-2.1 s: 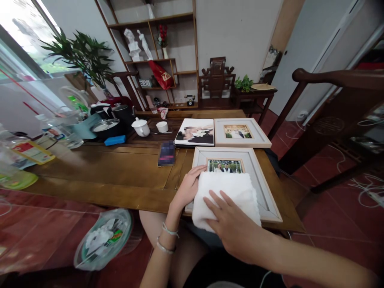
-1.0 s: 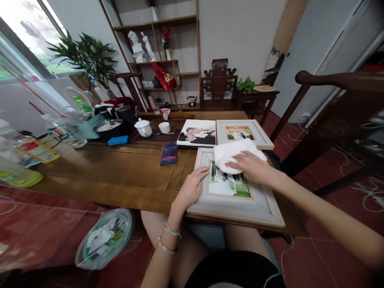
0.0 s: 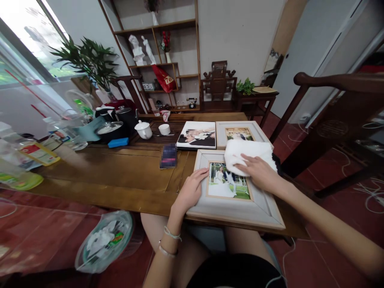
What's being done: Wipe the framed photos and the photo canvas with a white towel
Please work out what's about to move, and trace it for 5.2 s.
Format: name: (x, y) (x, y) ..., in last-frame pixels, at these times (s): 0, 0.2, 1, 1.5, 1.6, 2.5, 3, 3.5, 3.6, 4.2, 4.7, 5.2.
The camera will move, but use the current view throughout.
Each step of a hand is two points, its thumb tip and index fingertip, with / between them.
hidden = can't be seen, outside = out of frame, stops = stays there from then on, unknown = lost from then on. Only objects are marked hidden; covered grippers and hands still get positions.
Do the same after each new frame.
white towel: (250, 158) (249, 199) (247, 203) (258, 158) (257, 163) (248, 165) (247, 173) (245, 196) (248, 213) (240, 167) (247, 185) (245, 209)
right hand: (255, 171)/(234, 165) (255, 218)/(226, 206) (254, 222)/(225, 214) (255, 172)/(238, 166) (253, 176)/(237, 169) (245, 181)/(228, 171) (252, 190)/(229, 179) (249, 216)/(223, 208) (257, 235)/(224, 230) (234, 183)/(219, 177) (236, 202)/(224, 196) (229, 232)/(221, 224)

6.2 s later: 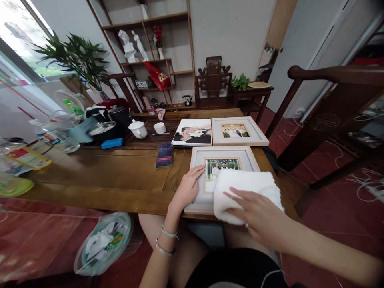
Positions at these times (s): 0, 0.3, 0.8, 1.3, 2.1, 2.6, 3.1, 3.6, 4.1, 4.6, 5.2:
white towel: (247, 196) (231, 171) (250, 173) (206, 152) (252, 156) (247, 168) (256, 204) (248, 153) (250, 174) (257, 160) (253, 165)
right hand: (250, 218)/(225, 208) (222, 190)/(211, 181) (256, 152)/(249, 159) (216, 160)/(199, 161) (261, 171)/(238, 166) (250, 184)/(229, 174) (265, 225)/(231, 209) (251, 169)/(231, 160) (270, 188)/(245, 167) (261, 176)/(238, 166) (253, 182)/(232, 170)

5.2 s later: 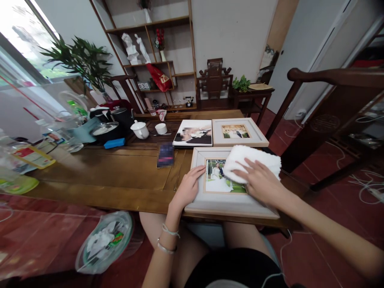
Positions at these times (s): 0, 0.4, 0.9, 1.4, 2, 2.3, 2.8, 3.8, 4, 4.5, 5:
white towel: (252, 165) (250, 171) (248, 158) (257, 201) (248, 150) (250, 202) (241, 149) (230, 155) (227, 192) (245, 198) (299, 142)
right hand: (252, 182)/(231, 170) (249, 191)/(228, 181) (248, 175)/(228, 163) (257, 227)/(225, 206) (242, 165)/(226, 154) (248, 226)/(219, 207) (236, 165)/(221, 154) (229, 172)/(212, 164) (223, 214)/(203, 206) (232, 224)/(223, 217) (296, 162)/(273, 155)

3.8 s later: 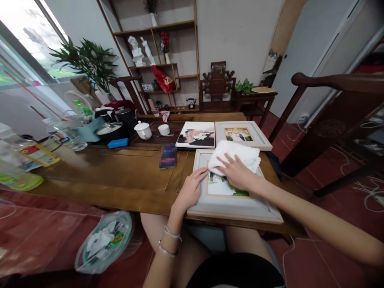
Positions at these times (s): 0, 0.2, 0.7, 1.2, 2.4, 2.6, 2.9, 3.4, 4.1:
white towel: (234, 158) (231, 195) (249, 202) (305, 147) (232, 180) (248, 189) (254, 122) (207, 155) (253, 164)
right hand: (233, 175)/(215, 167) (227, 218)/(206, 209) (236, 229)/(226, 222) (302, 168)/(278, 159) (217, 200)/(211, 193) (247, 202)/(231, 206) (268, 131)/(257, 124) (213, 164)/(197, 164) (260, 177)/(237, 169)

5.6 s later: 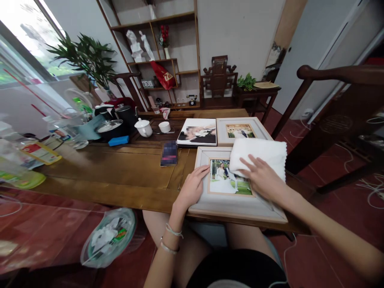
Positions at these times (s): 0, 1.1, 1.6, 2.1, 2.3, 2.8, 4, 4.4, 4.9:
white towel: (259, 160) (238, 209) (227, 155) (231, 192) (229, 193) (262, 184) (267, 197) (253, 149) (265, 204)
right hand: (256, 177)/(237, 169) (256, 232)/(219, 223) (232, 168)/(214, 162) (224, 215)/(210, 205) (226, 212)/(210, 206) (290, 189)/(262, 192) (267, 219)/(238, 202) (252, 163)/(236, 153) (275, 229)/(239, 210)

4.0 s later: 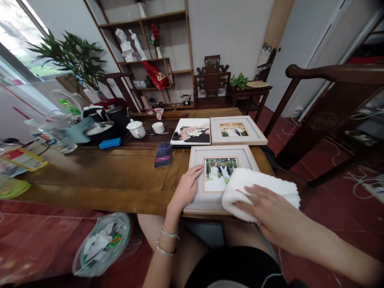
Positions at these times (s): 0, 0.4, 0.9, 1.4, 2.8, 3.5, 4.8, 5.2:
white towel: (260, 194) (246, 147) (258, 201) (245, 148) (238, 206) (230, 165) (220, 202) (228, 184)
right hand: (260, 215)/(232, 201) (246, 161)/(230, 152) (268, 225)/(233, 208) (241, 164)/(225, 156) (247, 235)/(215, 223) (227, 183)/(210, 174) (208, 232)/(195, 219) (228, 191)/(214, 196)

